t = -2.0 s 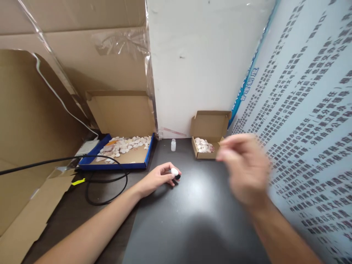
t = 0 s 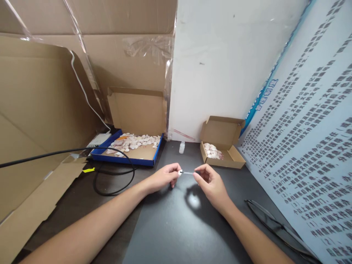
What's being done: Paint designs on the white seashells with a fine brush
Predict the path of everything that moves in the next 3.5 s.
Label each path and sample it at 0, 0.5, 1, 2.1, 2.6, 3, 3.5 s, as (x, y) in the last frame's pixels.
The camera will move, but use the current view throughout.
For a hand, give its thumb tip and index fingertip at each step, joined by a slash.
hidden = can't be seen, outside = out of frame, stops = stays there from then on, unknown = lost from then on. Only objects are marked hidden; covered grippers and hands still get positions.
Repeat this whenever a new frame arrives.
left hand: (182, 176)/(179, 176) (183, 176)/(180, 177) (184, 174)/(179, 175) (185, 174)/(181, 175) (187, 174)/(181, 177) (186, 172)/(181, 175) (184, 171)/(183, 169)

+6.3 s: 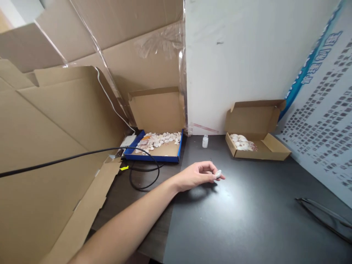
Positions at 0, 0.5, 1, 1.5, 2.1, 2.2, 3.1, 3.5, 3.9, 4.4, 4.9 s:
small white seashell: (218, 174) (219, 175) (214, 166) (217, 171) (208, 161) (208, 161) (207, 164) stops
fine brush with black cap handle: hidden hidden hidden (212, 164) (216, 168) (216, 167) (222, 164) stops
left hand: (222, 177)/(215, 177) (222, 178)/(215, 178) (218, 170)/(212, 171) (221, 172)/(216, 174) (209, 162)/(206, 164) (209, 163)/(206, 165) (211, 165)/(205, 168) stops

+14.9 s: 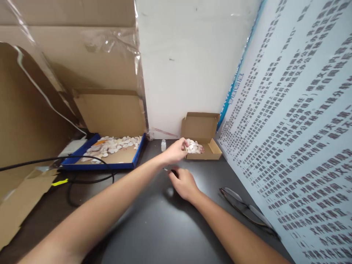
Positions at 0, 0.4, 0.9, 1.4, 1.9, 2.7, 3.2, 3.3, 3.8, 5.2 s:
left hand: (183, 153)/(186, 148) (127, 147)/(130, 144) (120, 149)/(122, 147) (122, 148)/(125, 144) (123, 149)/(125, 144) (155, 168)/(152, 171) (154, 167)/(152, 171) (154, 167)/(153, 171) (154, 167)/(152, 170) (150, 171)/(148, 172)
right hand: (168, 171)/(170, 178) (169, 168)/(173, 176) (169, 167)/(174, 177) (168, 168)/(173, 177) (168, 169)/(173, 177) (169, 168)/(168, 171) (167, 171)/(167, 167) (166, 172)/(166, 166) (164, 176)/(169, 172) (166, 171)/(171, 170)

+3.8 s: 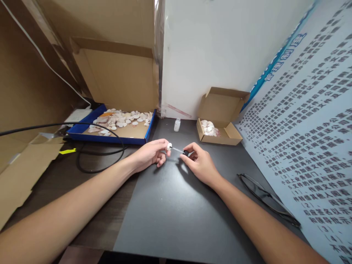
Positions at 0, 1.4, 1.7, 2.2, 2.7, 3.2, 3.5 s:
left hand: (170, 144)/(168, 148) (166, 148)/(165, 150) (168, 149)/(166, 150) (170, 150)/(168, 152) (171, 154)/(170, 153) stops

